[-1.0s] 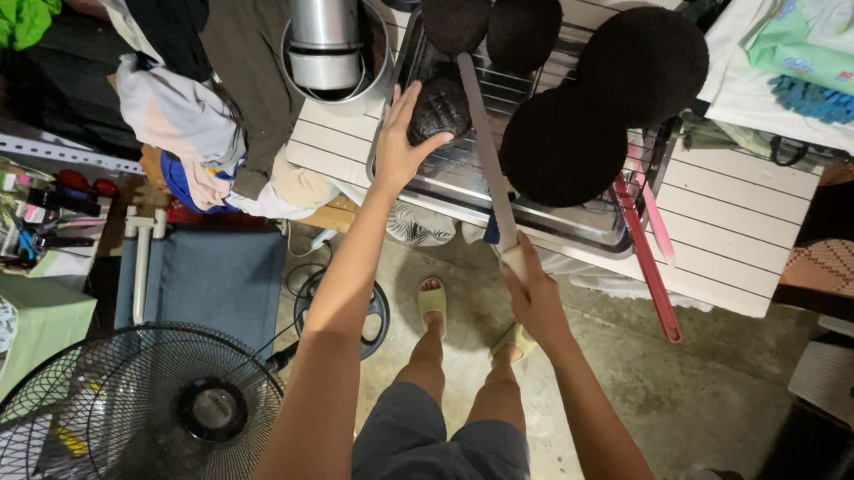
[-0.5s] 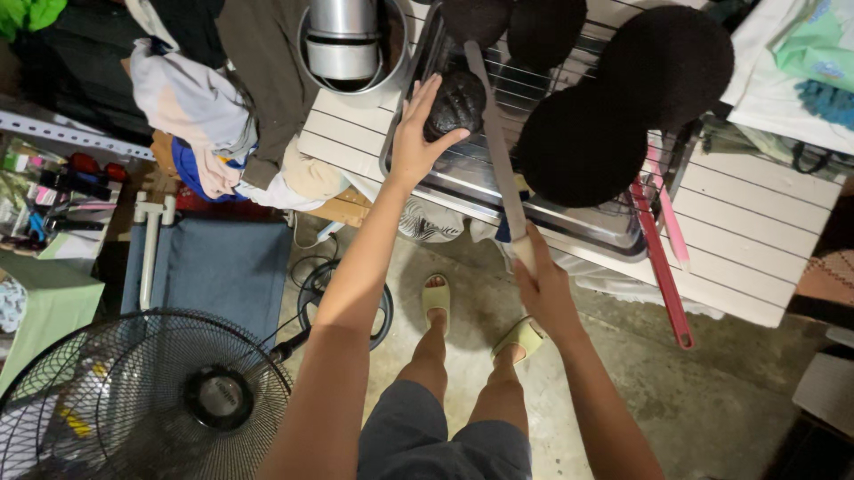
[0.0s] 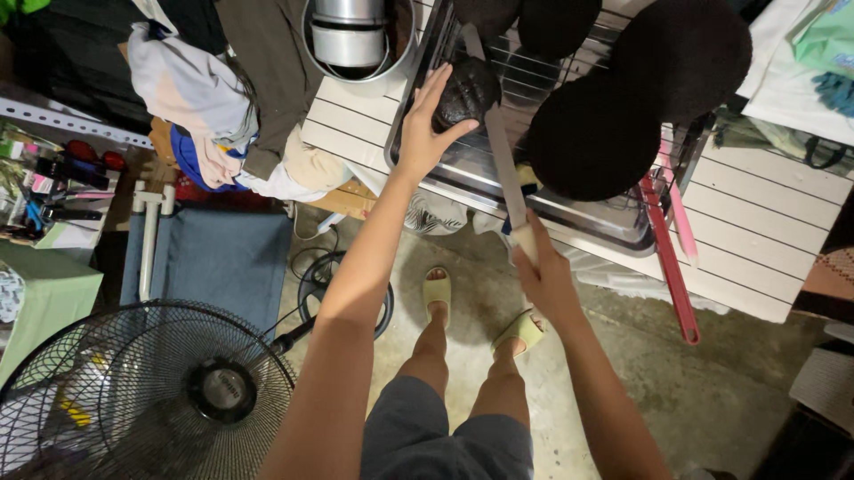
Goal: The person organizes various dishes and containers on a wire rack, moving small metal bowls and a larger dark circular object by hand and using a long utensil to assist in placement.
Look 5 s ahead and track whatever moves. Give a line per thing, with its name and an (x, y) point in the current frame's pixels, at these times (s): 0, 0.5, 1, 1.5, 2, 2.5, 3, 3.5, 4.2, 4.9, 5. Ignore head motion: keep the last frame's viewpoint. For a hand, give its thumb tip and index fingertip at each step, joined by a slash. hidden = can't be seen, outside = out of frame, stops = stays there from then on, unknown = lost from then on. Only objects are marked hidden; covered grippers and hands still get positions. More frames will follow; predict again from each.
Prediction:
long serrated knife with white handle: (500, 149) (508, 182) (495, 154) (480, 152) (459, 129) (447, 131) (448, 139) (445, 132) (476, 146) (629, 185) (684, 202)
small round chocolate cake: (467, 93) (467, 95) (467, 96) (464, 93) (460, 94) (459, 94) (457, 95) (478, 95) (491, 83) stops
thin domed chocolate cake slice: hidden hidden hidden hidden hidden hidden hidden hidden (497, 82) outside (687, 27)
left hand: (475, 125)/(446, 66) (470, 129)/(428, 70) (460, 123)/(428, 74) (444, 117)/(423, 74) (437, 110)/(422, 75) (442, 112)/(419, 78) (450, 111)/(410, 77) (472, 125)/(483, 47) (498, 100)/(468, 47) (675, 9)/outside (679, 39)/(660, 11)
right hand: (517, 252)/(532, 212) (529, 277)/(544, 235) (519, 252)/(532, 209) (503, 252)/(516, 208) (476, 224)/(492, 182) (451, 203)/(467, 163) (445, 194)/(465, 156) (456, 201)/(473, 160) (490, 228)/(507, 185) (616, 294)/(647, 260) (657, 304)/(697, 272)

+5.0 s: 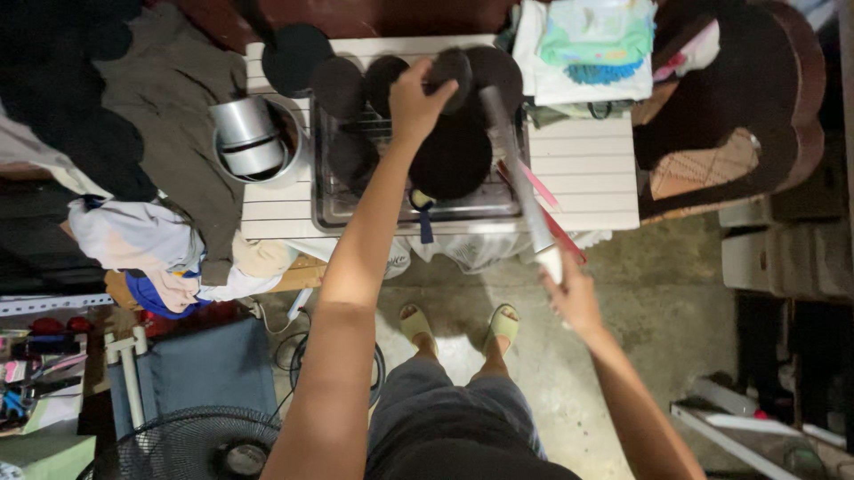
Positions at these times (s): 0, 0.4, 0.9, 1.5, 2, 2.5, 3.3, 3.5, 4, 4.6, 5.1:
long serrated knife with white handle: (523, 189) (581, 198) (582, 205) (428, 197) (388, 215) (390, 216) (398, 220) (392, 220) (393, 230) (368, 221) (356, 219)
small round chocolate cake: (352, 156) (352, 156) (352, 156) (352, 156) (352, 156) (352, 156) (329, 169) (326, 167) stops
thin domed chocolate cake slice: (450, 79) (509, 168) (500, 177) stops
left hand: (455, 85)/(435, 72) (506, 169)/(509, 149) (496, 165)/(498, 146) (330, 172)/(322, 150) (335, 180)/(317, 153) (345, 181)/(314, 150) (351, 186)/(301, 157) (349, 185)/(303, 157) (347, 182)/(298, 156) (330, 196)/(286, 168) (334, 200)/(292, 169)
right hand: (543, 272)/(558, 235) (580, 272)/(596, 242) (585, 278)/(597, 249) (476, 278)/(474, 241) (423, 293)/(425, 258) (423, 292)/(426, 256) (438, 294)/(438, 258) (433, 290)/(433, 255) (431, 291)/(428, 255) (415, 285)/(412, 251) (389, 270)/(386, 234)

